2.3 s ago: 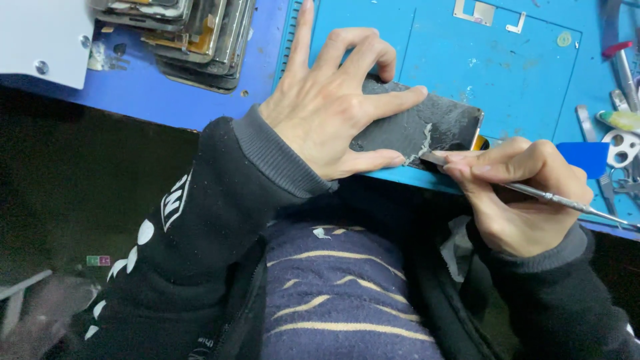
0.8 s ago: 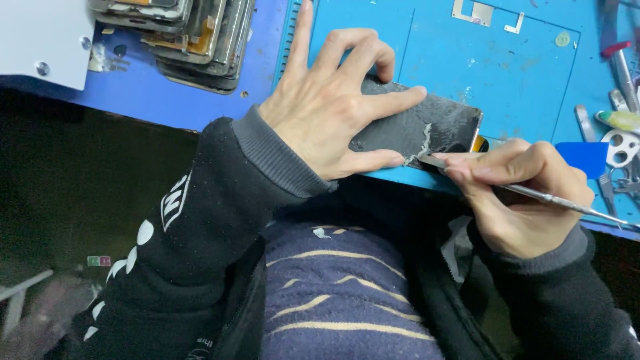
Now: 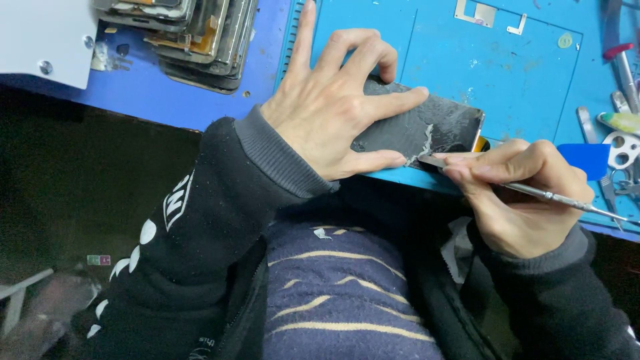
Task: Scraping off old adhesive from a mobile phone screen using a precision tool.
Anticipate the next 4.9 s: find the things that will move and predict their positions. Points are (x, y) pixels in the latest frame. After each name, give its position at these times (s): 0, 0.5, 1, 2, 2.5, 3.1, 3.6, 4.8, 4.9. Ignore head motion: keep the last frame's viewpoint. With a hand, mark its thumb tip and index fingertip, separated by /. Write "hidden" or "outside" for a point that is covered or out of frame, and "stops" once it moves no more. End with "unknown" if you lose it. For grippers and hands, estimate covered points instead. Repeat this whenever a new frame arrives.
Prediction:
thin metal scraper tool: (526, 189) (529, 202) (530, 211) (531, 210) (532, 202) (531, 204) (526, 199) (566, 181) (565, 186)
left hand: (401, 165)/(416, 93) (401, 165)/(417, 92) (399, 166)/(415, 94) (396, 167)/(414, 94) (400, 164)/(416, 93) (398, 164)/(415, 94) (397, 165)/(412, 92) (408, 163)/(439, 86) (408, 166)/(437, 90)
right hand: (455, 163)/(490, 175) (454, 167)/(488, 178) (454, 168)/(490, 184) (457, 164)/(494, 179) (457, 163)/(491, 176) (451, 163)/(487, 178) (452, 163)/(486, 174) (485, 161)/(512, 162) (483, 164)/(510, 160)

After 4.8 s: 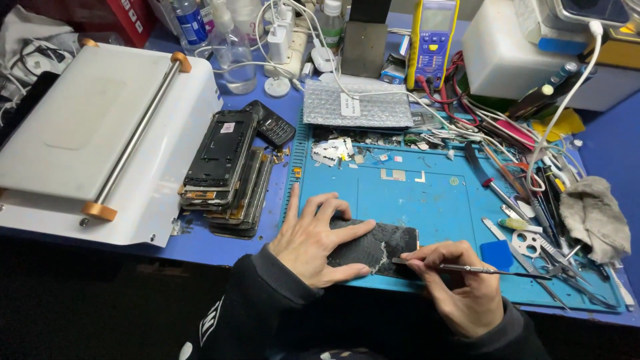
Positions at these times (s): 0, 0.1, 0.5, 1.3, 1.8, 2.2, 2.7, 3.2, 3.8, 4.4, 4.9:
thin metal scraper tool: (470, 269) (471, 273) (471, 276) (473, 270) (470, 274) (466, 276) (466, 278) (473, 273) (453, 274) stops
right hand: (419, 265)/(432, 262) (418, 268)/(430, 261) (416, 271)/(429, 266) (421, 267)/(431, 262) (417, 269)/(428, 265) (413, 266)/(426, 265) (413, 268)/(428, 267) (419, 263)/(435, 265) (411, 263)/(435, 263) stops

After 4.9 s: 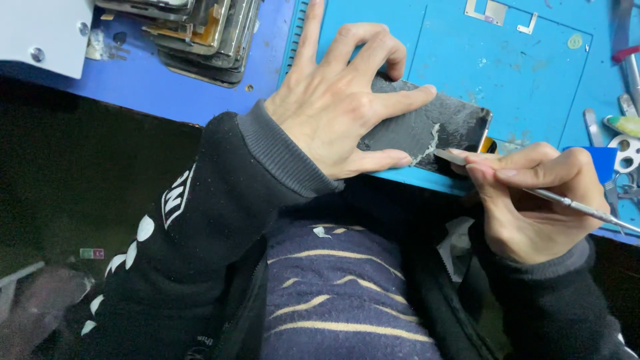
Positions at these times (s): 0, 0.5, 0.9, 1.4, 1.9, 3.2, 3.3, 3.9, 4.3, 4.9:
thin metal scraper tool: (546, 195) (552, 206) (539, 206) (544, 201) (551, 199) (551, 194) (555, 194) (552, 194) (547, 200) (550, 207)
right hand: (479, 159)/(519, 177) (479, 163)/(519, 183) (470, 165)/(513, 180) (477, 162)/(518, 174) (480, 163)/(524, 175) (477, 168)/(511, 177) (488, 162)/(526, 172) (483, 166)/(521, 175) (472, 165)/(509, 177) (469, 171)/(510, 189)

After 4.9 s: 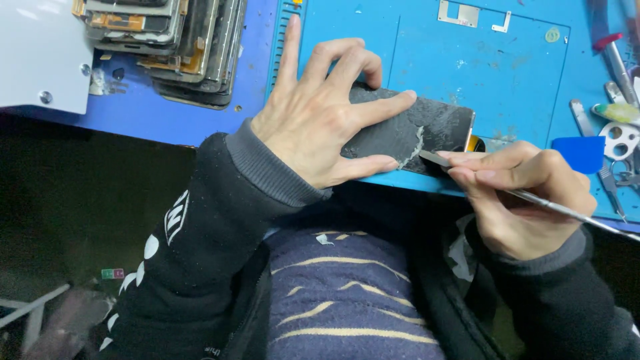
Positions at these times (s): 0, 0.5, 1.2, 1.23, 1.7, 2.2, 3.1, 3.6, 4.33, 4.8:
left hand: (390, 167)/(406, 98) (393, 168)/(417, 91) (392, 172)/(416, 98) (392, 171)/(416, 97) (395, 170)/(419, 96) (394, 166)/(420, 89) (391, 161)/(405, 89) (389, 161)/(402, 90) stops
right hand: (451, 167)/(490, 182) (460, 175)/(486, 181) (459, 171)/(483, 182) (459, 172)/(482, 182) (463, 175)/(487, 184) (465, 167)/(488, 178) (451, 158)/(492, 173) (446, 161)/(484, 176) (452, 156)/(489, 170) (450, 156)/(487, 168)

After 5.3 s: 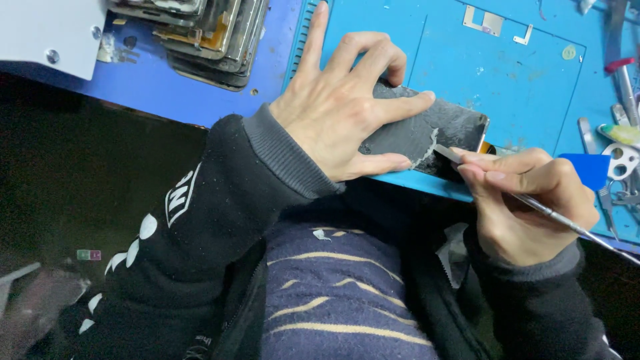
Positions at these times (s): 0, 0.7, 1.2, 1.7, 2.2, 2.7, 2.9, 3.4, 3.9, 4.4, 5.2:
thin metal scraper tool: (538, 206) (537, 206) (524, 209) (537, 197) (547, 216) (548, 200) (551, 205) (543, 204) (548, 194) (548, 194) (551, 198)
right hand: (473, 159)/(507, 182) (468, 159)/(504, 180) (460, 160)/(494, 177) (470, 156)/(502, 174) (471, 164)/(505, 181) (471, 155)/(508, 173) (475, 163)/(513, 183) (470, 160)/(508, 180) (474, 152)/(512, 173) (473, 150)/(509, 170) (472, 152)/(510, 176)

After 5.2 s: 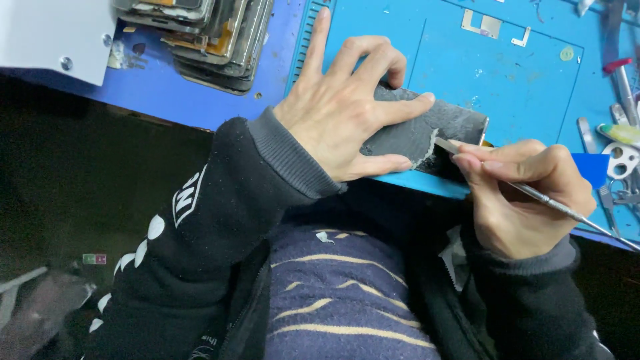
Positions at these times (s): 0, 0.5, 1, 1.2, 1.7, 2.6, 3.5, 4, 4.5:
thin metal scraper tool: (540, 196) (524, 204) (550, 204) (558, 205) (562, 205) (546, 198) (544, 208) (540, 208) (547, 196)
left hand: (404, 169)/(424, 102) (404, 168)/(432, 100) (410, 173)/(437, 105) (413, 171)/(439, 101) (415, 174)/(443, 102) (413, 175)/(442, 102) (415, 178)/(445, 102) (416, 179)/(443, 104) (397, 176)/(420, 107)
right hand: (465, 154)/(501, 176) (462, 163)/(479, 174) (487, 161)/(509, 173) (498, 161)/(520, 171) (497, 161)/(517, 170) (483, 158)/(503, 165) (482, 162)/(508, 163) (474, 166)/(492, 171) (484, 155)/(513, 169)

